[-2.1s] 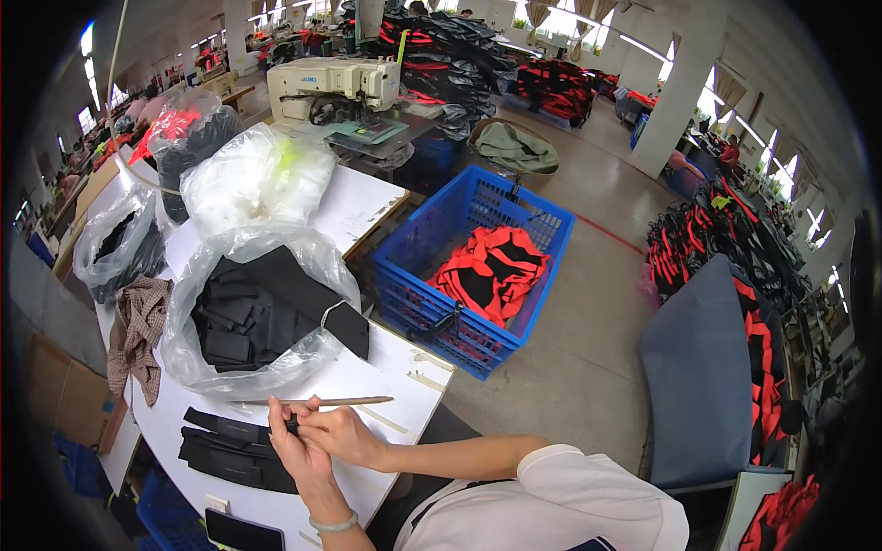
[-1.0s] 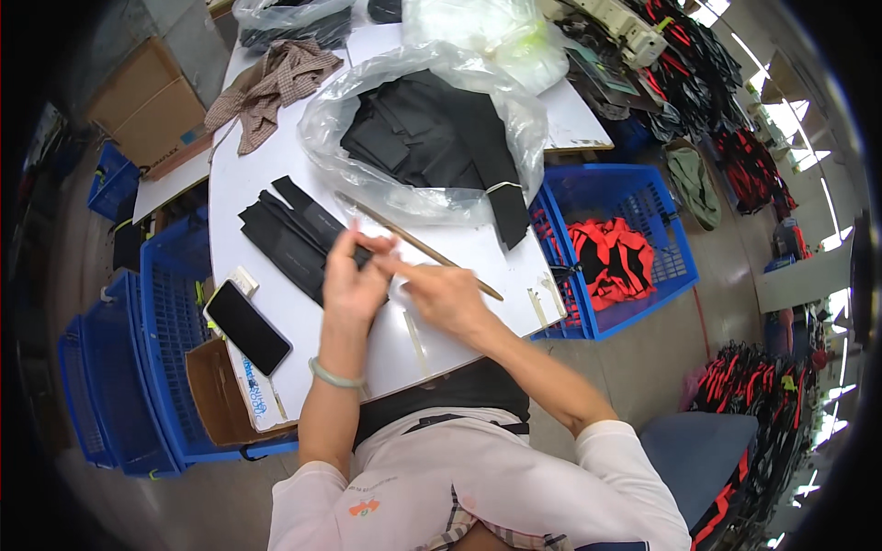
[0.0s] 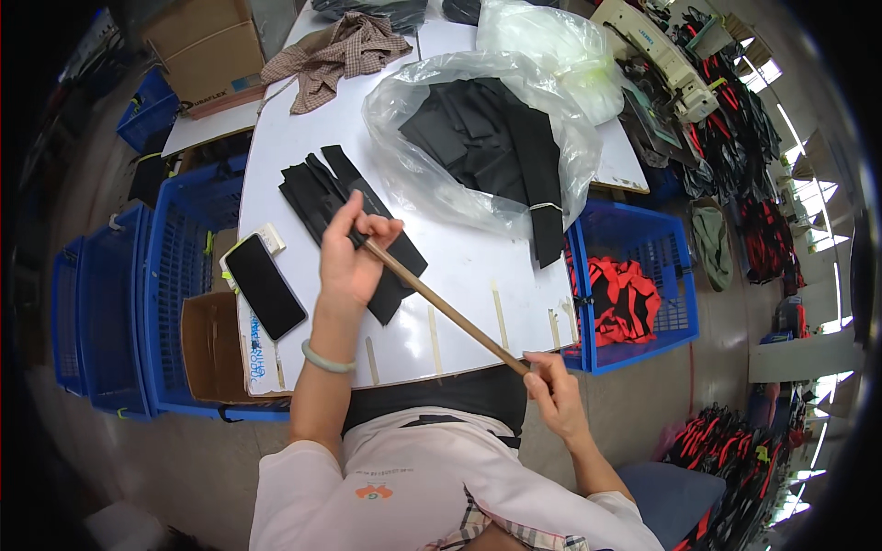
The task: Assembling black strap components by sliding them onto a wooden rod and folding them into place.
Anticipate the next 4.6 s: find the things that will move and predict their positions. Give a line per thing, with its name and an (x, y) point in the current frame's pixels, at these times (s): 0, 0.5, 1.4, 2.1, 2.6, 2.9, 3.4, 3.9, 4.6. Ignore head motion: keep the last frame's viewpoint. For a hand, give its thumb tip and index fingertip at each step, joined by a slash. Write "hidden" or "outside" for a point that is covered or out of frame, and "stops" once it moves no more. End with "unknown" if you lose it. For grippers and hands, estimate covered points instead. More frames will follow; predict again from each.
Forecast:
wooden rod: (444, 307) (427, 286) (454, 298) (444, 271) (432, 253) (435, 249) (481, 273) (463, 241) (463, 241)
short black fabric sleeve: (357, 236) (344, 199) (363, 241) (378, 203) (396, 209) (411, 215) (332, 200) (473, 292) (465, 295)
left hand: (354, 197)/(359, 230) (353, 171)/(373, 224) (368, 164)/(363, 223) (397, 199)/(408, 260) (368, 189)/(421, 250) (397, 198)/(408, 209) (331, 184)/(331, 191) (484, 297)/(485, 298) (479, 288)/(495, 300)
right hand: (533, 376)/(530, 364) (489, 364)/(483, 346) (542, 380)/(537, 362) (506, 363)/(496, 346) (492, 353)/(473, 343) (485, 346)/(472, 345) (534, 329)/(536, 326) (492, 258)/(481, 260) (473, 250)/(467, 247)

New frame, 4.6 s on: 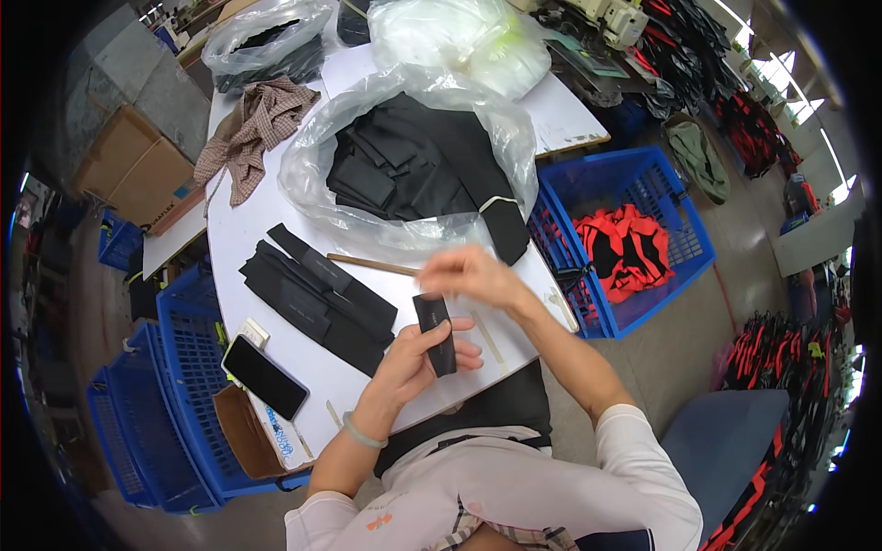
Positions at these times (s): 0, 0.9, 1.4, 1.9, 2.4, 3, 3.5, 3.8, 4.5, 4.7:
short black fabric sleeve: (436, 333) (441, 297) (440, 281) (440, 260) (444, 331) (434, 333) (423, 330) (397, 321) (427, 328) (423, 325)
long black fabric strap: hidden (467, 164) (482, 131) (525, 273) (497, 339) (509, 364) (498, 366) (465, 370) (471, 378) (459, 373)
left hand: (445, 324)/(469, 326) (453, 287)/(468, 287) (493, 177)/(505, 178) (454, 249)/(470, 266) (472, 327)/(474, 334) (445, 322)/(444, 313) (447, 327)/(430, 306) (424, 320)/(402, 291) (443, 299)/(448, 295) (441, 299)/(445, 301)
right hand: (428, 288)/(424, 285) (470, 174)/(469, 168) (489, 127)/(498, 114) (538, 274)/(547, 272) (486, 355)/(495, 331) (499, 359)/(510, 365) (470, 366)/(478, 364) (449, 383)/(445, 354) (461, 384)/(455, 357) (445, 385)/(439, 360)

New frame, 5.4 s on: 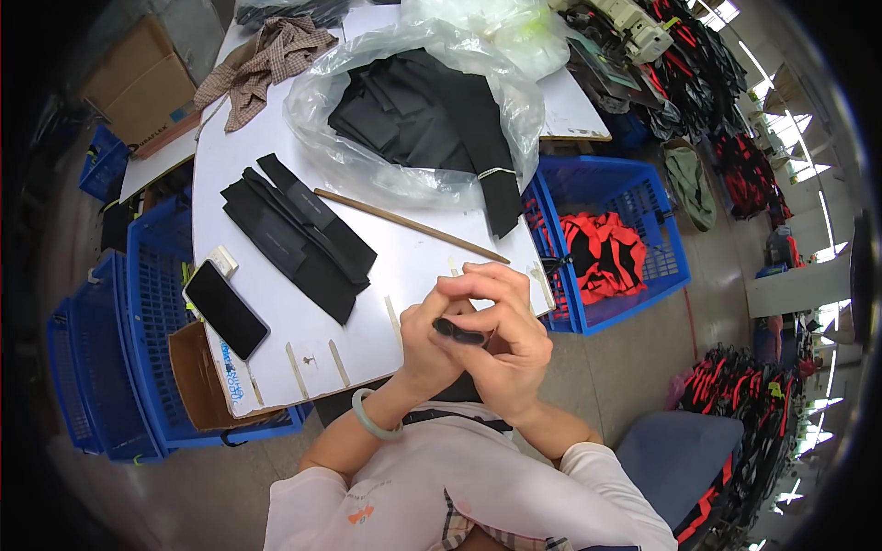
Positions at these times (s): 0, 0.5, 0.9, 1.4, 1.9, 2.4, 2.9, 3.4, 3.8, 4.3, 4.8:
short black fabric sleeve: (455, 331) (413, 288) (435, 290) (467, 319) (478, 348) (479, 280) (467, 270) (349, 242) (284, 235) stops
long black fabric strap: (470, 337) (460, 343) (459, 339) (471, 317) (486, 313) (478, 298) (468, 278) (355, 245) (295, 245) (288, 241) (288, 241)
left hand: (486, 313)/(471, 301) (423, 245)/(428, 282) (459, 253)/(447, 281) (504, 310)/(487, 305) (511, 339)/(518, 355) (483, 285)/(507, 298) (474, 299)/(484, 305) (378, 281)/(396, 292) (320, 272)/(296, 262) (342, 263)/(321, 241) (338, 195)/(324, 182)
right hand: (433, 347)/(452, 325) (448, 380)/(466, 339) (443, 356)/(444, 327) (544, 346)/(554, 296) (513, 232)/(504, 222) (477, 225)/(479, 233) (466, 203)/(462, 217) (333, 210)/(338, 213) (279, 213)/(294, 196) (378, 136)/(388, 124) (367, 139)/(382, 137)

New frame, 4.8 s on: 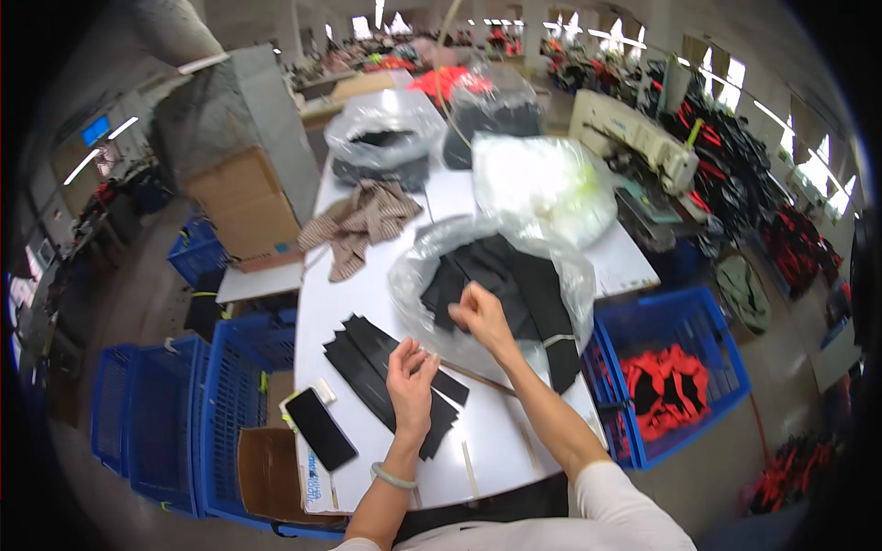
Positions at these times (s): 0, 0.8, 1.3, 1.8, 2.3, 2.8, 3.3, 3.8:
short black fabric sleeve: (455, 306) (526, 398) (532, 397) (531, 391) (529, 406) (566, 401) (560, 405) (549, 405)
left hand: (432, 357)/(419, 344) (528, 396)/(528, 389) (532, 388)/(543, 387) (532, 384)/(536, 382) (527, 405)/(525, 394) (553, 431)/(553, 402) (543, 414)/(544, 412) (537, 410)/(535, 415)
right hand: (454, 311)/(465, 309) (564, 416)/(565, 391) (569, 413)/(569, 386) (565, 404)/(569, 379) (568, 417)/(565, 405) (576, 418)/(579, 408) (562, 410)/(567, 408) (548, 400)/(544, 409)

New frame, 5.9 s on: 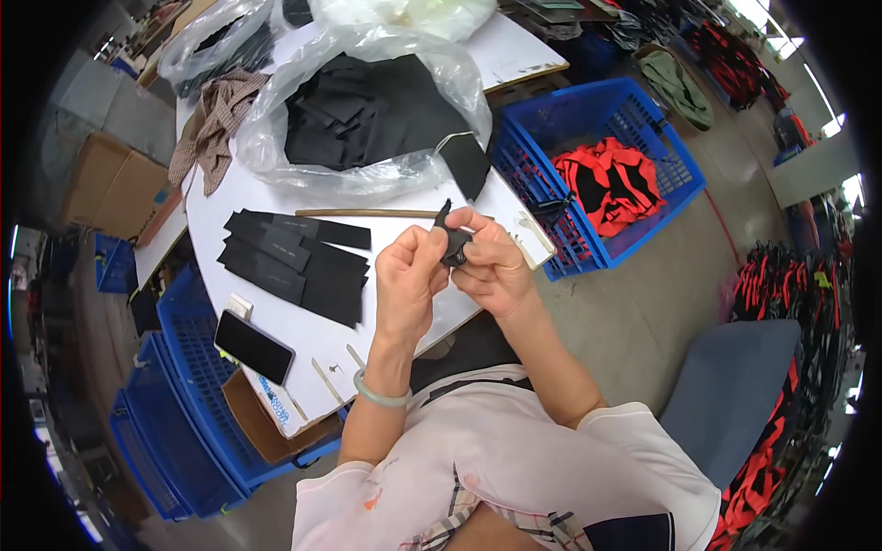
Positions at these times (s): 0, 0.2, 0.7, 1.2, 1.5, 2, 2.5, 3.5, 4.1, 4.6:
short black fabric sleeve: (452, 238) (427, 218) (451, 227) (425, 232) (430, 219) (420, 205) (422, 205) (387, 243) (353, 253) (373, 227)
left hand: (434, 230)/(430, 257) (430, 227)/(424, 246) (435, 233)/(431, 234) (410, 236)/(409, 224) (423, 229)/(424, 212) (410, 229)/(408, 216) (403, 233)/(416, 200) (347, 214)/(369, 196) (364, 227)/(378, 221) (361, 174)/(369, 196)
right hand: (468, 248)/(448, 219) (453, 237)/(441, 203) (474, 243)/(452, 218) (440, 246)/(442, 230) (438, 229)/(440, 210) (441, 225)/(448, 225) (447, 208)/(451, 181) (410, 260)/(396, 264) (384, 265)/(378, 281) (385, 243)/(387, 247)

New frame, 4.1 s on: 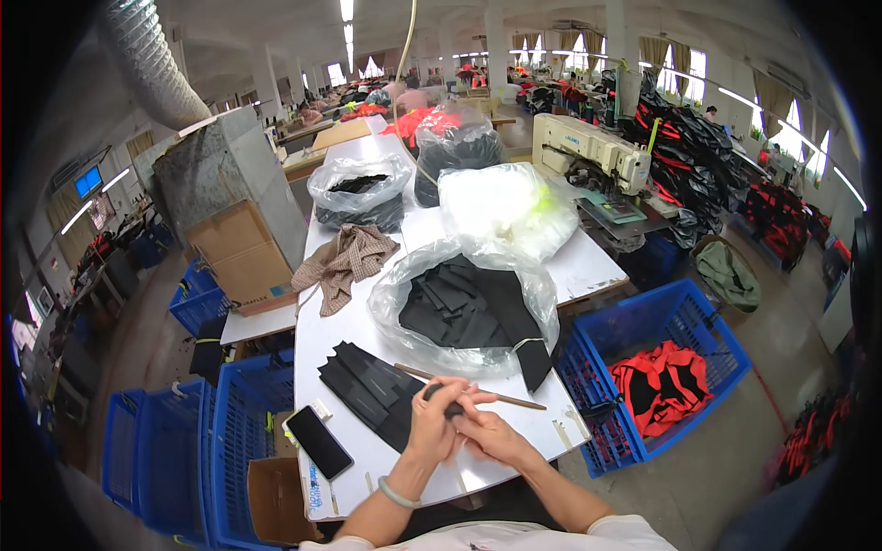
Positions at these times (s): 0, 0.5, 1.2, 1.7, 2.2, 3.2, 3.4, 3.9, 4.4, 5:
wooden rod: (471, 388) (471, 388) (471, 388) (471, 388) (471, 388) (443, 427) (441, 428) (448, 430) (446, 423) (411, 397)
short black fabric sleeve: (445, 402) (462, 391) (455, 390) (440, 404) (394, 383) (361, 389) (361, 388) (390, 388) (398, 392) (363, 362)
left hand: (460, 387)/(469, 386) (464, 352)/(466, 369) (449, 359)/(457, 379) (446, 376)/(446, 397) (391, 363)/(394, 382) (341, 363)/(359, 381) (342, 361)/(359, 383) (390, 368)/(399, 400) (385, 355)/(390, 393) (380, 354)/(398, 388)
right hand: (463, 417)/(455, 428) (467, 404)/(467, 409) (467, 396)/(466, 390) (448, 421)/(445, 411) (473, 413)/(475, 399) (539, 463)/(534, 452) (538, 463)/(533, 452) (517, 467)/(513, 455) (518, 462)/(513, 452) (494, 454)/(490, 447)

